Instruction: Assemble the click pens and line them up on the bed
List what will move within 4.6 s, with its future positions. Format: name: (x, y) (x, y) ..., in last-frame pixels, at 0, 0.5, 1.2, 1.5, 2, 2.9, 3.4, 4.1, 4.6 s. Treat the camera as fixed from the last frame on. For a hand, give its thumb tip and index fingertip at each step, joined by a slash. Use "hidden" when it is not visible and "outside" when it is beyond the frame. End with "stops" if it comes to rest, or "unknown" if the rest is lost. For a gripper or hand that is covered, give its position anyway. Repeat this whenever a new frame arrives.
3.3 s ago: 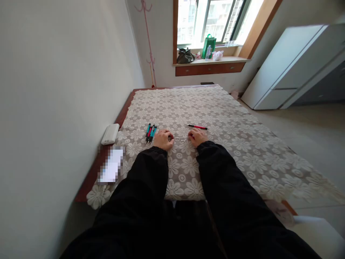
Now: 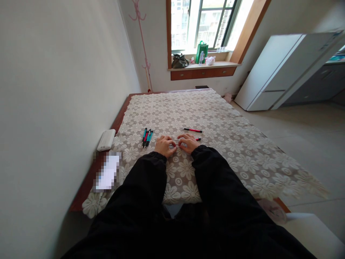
thin ink refill: hidden (175, 147) (173, 145) (174, 145) (175, 144) (178, 142) stops
left hand: (177, 148)/(175, 147) (176, 145)/(176, 145) (164, 146)/(167, 143) (166, 147)/(167, 145) (168, 146)/(168, 145) stops
right hand: (180, 147)/(179, 147) (178, 147)/(178, 147) (182, 144)/(181, 144) (182, 144)/(181, 143) (182, 143)/(181, 143) (187, 136)/(185, 136) (191, 143)/(188, 142) (188, 139)/(187, 139) (184, 140)/(183, 136)

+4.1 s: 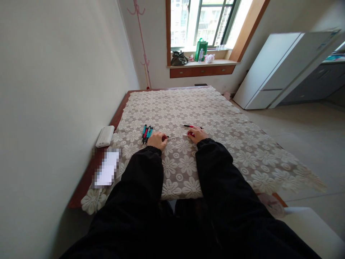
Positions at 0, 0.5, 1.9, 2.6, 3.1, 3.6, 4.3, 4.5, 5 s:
red click pen barrel: (192, 135) (192, 135) (192, 135) (192, 135) (190, 138) (188, 138) (176, 140) stops
left hand: (167, 139)/(167, 139) (167, 139)/(167, 139) (168, 140)/(169, 140) (168, 140)/(169, 140) (168, 140)/(169, 140) (168, 141)/(169, 141) (172, 141)/(174, 140) stops
right hand: (188, 135)/(187, 135) (184, 136)/(183, 132) (183, 138)/(182, 138) (186, 139)/(184, 134) (189, 139)/(188, 138) (187, 138)/(186, 138) (180, 140)/(178, 140) (180, 142)/(178, 140) (179, 139)/(180, 138)

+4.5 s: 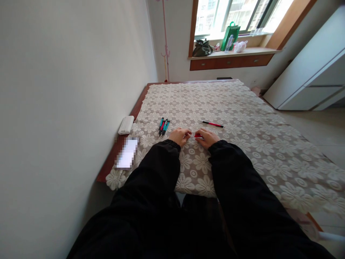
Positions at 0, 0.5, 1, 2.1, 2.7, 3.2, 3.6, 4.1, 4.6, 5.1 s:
thin ink refill: (192, 137) (193, 136) (191, 135) (190, 132) (190, 132) (189, 129) (187, 129) (180, 122) stops
left hand: (189, 137)/(192, 135) (189, 136)/(192, 136) (187, 136)/(190, 135) (186, 134)/(188, 133) (187, 132)/(189, 132) (189, 127)/(186, 122) (187, 124)/(185, 121) (179, 120)/(176, 118) (181, 121)/(176, 120) (182, 121)/(177, 119)
right hand: (196, 138)/(195, 136) (196, 136)/(197, 134) (198, 136)/(196, 135) (196, 132)/(202, 131) (197, 135)/(195, 134) (194, 137)/(192, 136) (192, 140)/(190, 137) (194, 137)/(193, 132) (197, 133)/(199, 125) (200, 129)/(201, 126)

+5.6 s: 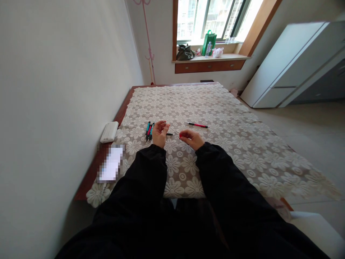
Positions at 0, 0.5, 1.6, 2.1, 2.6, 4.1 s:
thin ink refill: (169, 126) (177, 133) (177, 134) (179, 134) (179, 133) hidden
left hand: (169, 124)/(165, 122) (179, 131)/(176, 129) (178, 133)/(175, 130) (179, 133)/(177, 132) (180, 133)/(178, 132) (167, 130)/(167, 128)

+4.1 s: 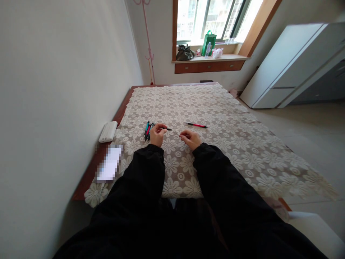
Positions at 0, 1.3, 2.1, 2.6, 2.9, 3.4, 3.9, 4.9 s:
red click pen barrel: (184, 137) (184, 137) (182, 137) (182, 137) (181, 137) (180, 134) (180, 134) (175, 132)
black pen grip tip: (168, 129) (176, 134) (177, 132) (178, 131) (178, 132) (177, 131) (176, 131) (169, 128)
left hand: (166, 130)/(166, 128) (174, 135)/(173, 131) (177, 133)/(175, 130) (177, 132)/(176, 129) (178, 132)/(175, 129) (178, 132)/(175, 128) (176, 131)/(174, 128) (166, 124)/(166, 125)

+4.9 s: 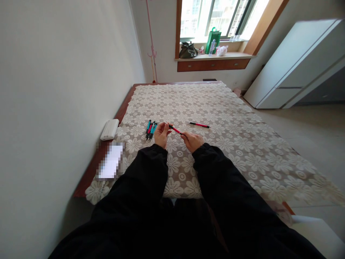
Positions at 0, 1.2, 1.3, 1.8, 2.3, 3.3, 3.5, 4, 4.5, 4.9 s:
red and black click pen: (199, 124) (196, 126) (196, 127) (193, 139) (197, 143) (193, 128) (191, 129) stops
red click pen barrel: (177, 131) (170, 127) (169, 127) (168, 128) (168, 128) stops
black pen grip tip: (171, 127) (164, 126) (163, 126) (161, 126) (162, 126) stops
left hand: (168, 123)/(168, 124) (160, 123)/(161, 124) stops
right hand: (181, 136)/(181, 137) (193, 127)/(192, 126) (193, 128)/(192, 126) (186, 139)/(185, 138) (196, 147)/(192, 143) (190, 125)/(188, 127) (190, 125)/(189, 127) (188, 131)/(182, 127) stops

